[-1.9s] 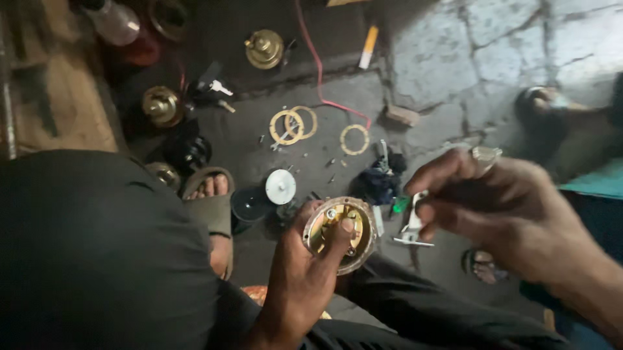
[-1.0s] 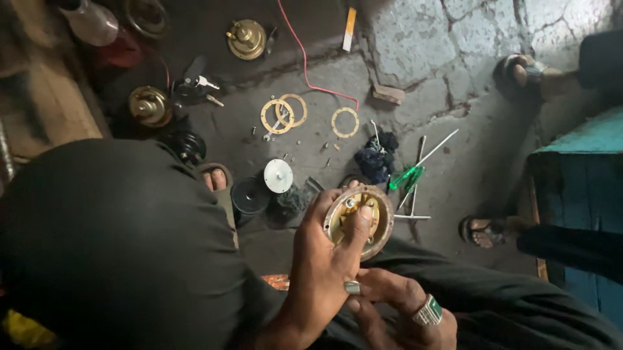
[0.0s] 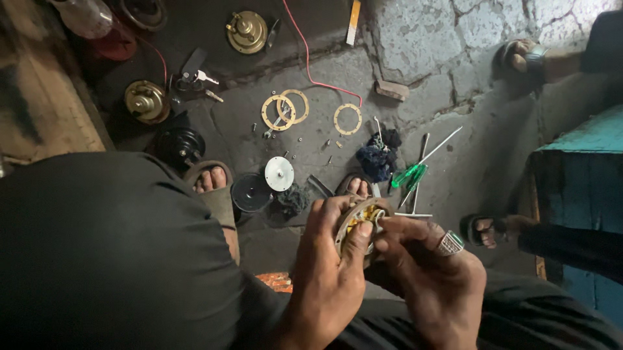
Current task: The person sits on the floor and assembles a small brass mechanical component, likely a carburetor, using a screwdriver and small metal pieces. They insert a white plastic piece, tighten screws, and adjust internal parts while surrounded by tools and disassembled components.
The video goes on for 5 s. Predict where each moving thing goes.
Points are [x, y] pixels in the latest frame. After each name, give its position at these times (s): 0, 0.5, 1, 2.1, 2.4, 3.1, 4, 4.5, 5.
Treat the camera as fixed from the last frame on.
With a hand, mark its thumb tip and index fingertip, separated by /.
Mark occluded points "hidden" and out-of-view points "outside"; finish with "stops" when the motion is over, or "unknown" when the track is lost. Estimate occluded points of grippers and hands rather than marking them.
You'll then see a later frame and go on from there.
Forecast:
round brass housing: [364, 231] [363, 234] [357, 239] [361, 236] [362, 236] [366, 236] [361, 245] [357, 242] [265, 217]
small silver metal bracket: [377, 224] [374, 233] [370, 237] [373, 236] [376, 236] [383, 231] [378, 242] [372, 236] [277, 202]
left hand: [362, 222]/[357, 202] [364, 226]/[360, 209] [362, 229]/[369, 215] [368, 228]/[377, 216] [369, 230]/[378, 217] [385, 248]/[380, 216] [380, 256]/[374, 228] [372, 248]/[363, 221] [295, 217]/[277, 191]
right hand: [385, 245]/[387, 225] [383, 246]/[385, 225] [382, 252]/[385, 223] [382, 250]/[387, 230] [384, 250]/[389, 231] [394, 246]/[408, 224] [386, 241]/[397, 235] [391, 232]/[387, 226] [395, 166]/[378, 170]

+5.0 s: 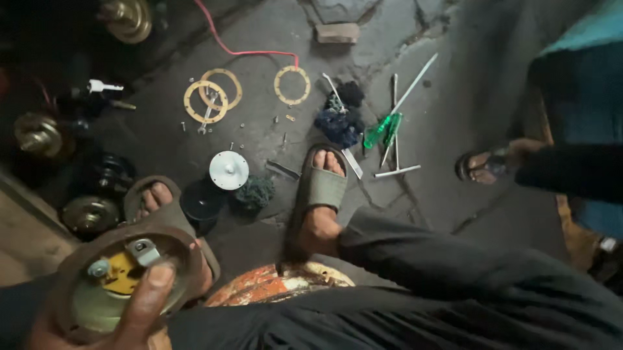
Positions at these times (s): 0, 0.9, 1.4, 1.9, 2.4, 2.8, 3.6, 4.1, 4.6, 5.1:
round brass housing: [127, 282] [152, 257] [167, 252] [159, 258] [158, 263] [159, 269] [165, 273] [171, 270] [168, 268] [174, 269]
small silver metal bracket: [145, 253] [169, 232] [183, 230] [172, 236] [173, 242] [170, 248] hidden hidden hidden hidden
left hand: [172, 265]/[148, 234] [171, 254]/[153, 226] [185, 249]/[169, 218] [173, 253]/[161, 221] [178, 259]/[156, 227] [178, 265]/[138, 234] [172, 262]/[117, 236] [183, 266]/[108, 241] [185, 264]/[119, 235] [189, 264]/[128, 233]
right hand: [256, 180]/[240, 189] [277, 102]/[282, 104] [276, 97]/[277, 93] [268, 87]/[269, 88] [189, 232]/[185, 228] [180, 241]/[192, 217] [196, 240]/[202, 231] [205, 244]/[204, 237] [198, 245]/[193, 233] [197, 238]/[198, 230]

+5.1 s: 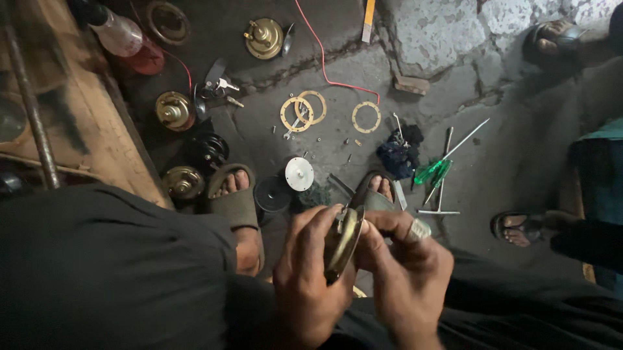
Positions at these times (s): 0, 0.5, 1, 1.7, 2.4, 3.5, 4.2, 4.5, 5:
round brass housing: [344, 243] [357, 255] [364, 260] [353, 261] [368, 276] [375, 284] [370, 278] [369, 287] [314, 255]
left hand: [353, 243]/[334, 206] [370, 259]/[360, 221] [392, 271]/[385, 245] [371, 254]/[372, 243] [379, 285]/[376, 250] [392, 282]/[390, 269] [420, 331]/[394, 269] [408, 306]/[388, 261] [274, 240]/[306, 229]
right hand: [361, 225]/[360, 220] [381, 245]/[378, 229] [390, 270]/[397, 258] [396, 264]/[394, 239] [377, 295]/[378, 253] [380, 299]/[384, 260] [465, 315]/[384, 270] [499, 325]/[387, 278] [569, 294]/[547, 261]

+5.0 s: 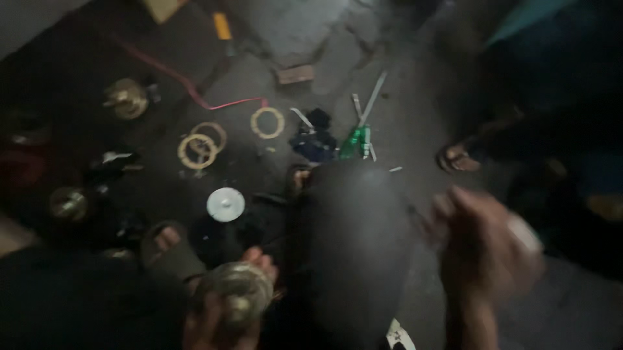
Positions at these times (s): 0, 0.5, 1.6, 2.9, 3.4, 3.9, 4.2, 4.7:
round brass housing: [237, 294] [231, 288] [238, 299] [260, 287] [261, 290] [257, 285] [251, 290] [233, 298]
green-handled flat screwdriver: [364, 143] [370, 147] [405, 264] [381, 240] [376, 241] [376, 233] [377, 234] [319, 279]
left hand: [181, 304]/[220, 272] [202, 301]/[224, 280] [222, 286]/[241, 272] [231, 277]/[277, 277] [241, 284]/[277, 275] [237, 285]/[276, 272] [229, 287]/[272, 270] [227, 294]/[249, 272]
right hand: [457, 220]/[434, 194] [372, 157]/[378, 151] [442, 227]/[430, 243] [445, 209]/[435, 231] [439, 205]/[429, 225] [440, 203]/[429, 222] [440, 201]/[429, 218] [418, 305]/[381, 289]

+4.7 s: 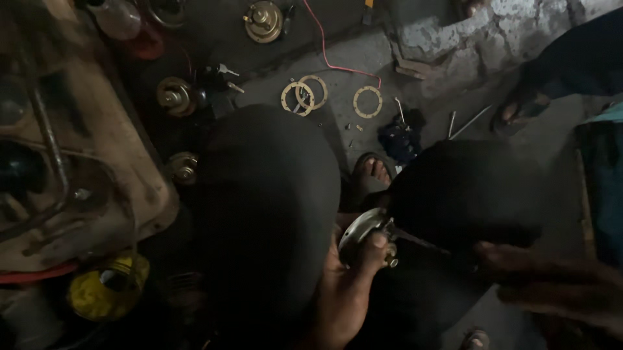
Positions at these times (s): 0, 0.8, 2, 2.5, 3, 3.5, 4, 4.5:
round brass housing: [366, 238] [364, 239] [374, 240] [379, 241] [374, 241] [373, 242] [375, 239] [377, 234]
green-handled flat screwdriver: [458, 257] [446, 277] [453, 283] [458, 282] [456, 279] [454, 280] [452, 281] [455, 274]
left hand: [379, 231]/[378, 222] [390, 252]/[373, 222] [385, 238]/[379, 236] [389, 241]/[382, 230] [386, 237]/[381, 236] [384, 240]/[382, 226] [385, 236]/[382, 237] [386, 236]/[375, 231]
right hand: [540, 320]/[504, 292] [461, 304]/[467, 276] [482, 300]/[476, 268] [488, 309]/[470, 281] [468, 307]/[465, 265] [476, 309]/[463, 276] [463, 314]/[468, 286] [472, 310]/[465, 277]

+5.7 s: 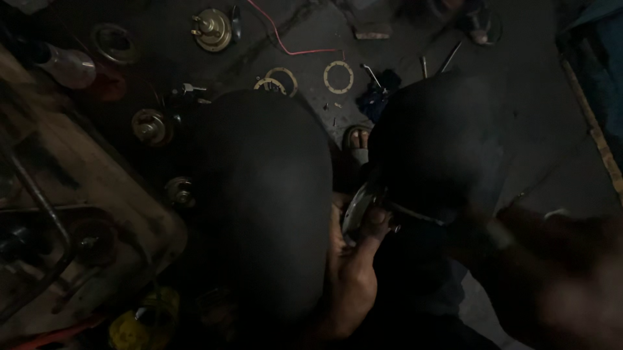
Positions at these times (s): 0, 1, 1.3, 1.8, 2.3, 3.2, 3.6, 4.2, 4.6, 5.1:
round brass housing: [363, 214] [427, 223] [489, 232] [422, 264] [438, 268] [417, 281] [427, 277] [430, 269] [419, 273] [412, 240]
small silver metal bracket: hidden hidden [491, 219] [471, 255] [452, 256] [415, 267] [417, 256] [420, 237] [409, 246] hidden
green-handled flat screwdriver: [446, 225] [481, 279] [545, 208] [442, 218] [510, 277] [438, 300] [462, 270] [449, 234] [427, 250] [423, 233]
left hand: [390, 226]/[385, 204] [442, 250]/[418, 209] [472, 282]/[459, 229] [487, 262]/[451, 211] [430, 257]/[434, 205] [408, 257]/[423, 235] [418, 262]/[417, 182] [406, 199]/[409, 172] [400, 193]/[400, 186] [384, 171]/[389, 177]
right hand: [480, 268]/[477, 228] [443, 267]/[467, 203] [494, 276]/[520, 227] [438, 259]/[432, 226] [448, 257]/[468, 226] [438, 286]/[429, 241] [458, 276]/[445, 229] [446, 253]/[444, 223] [443, 269]/[454, 236] [454, 250]/[437, 207]

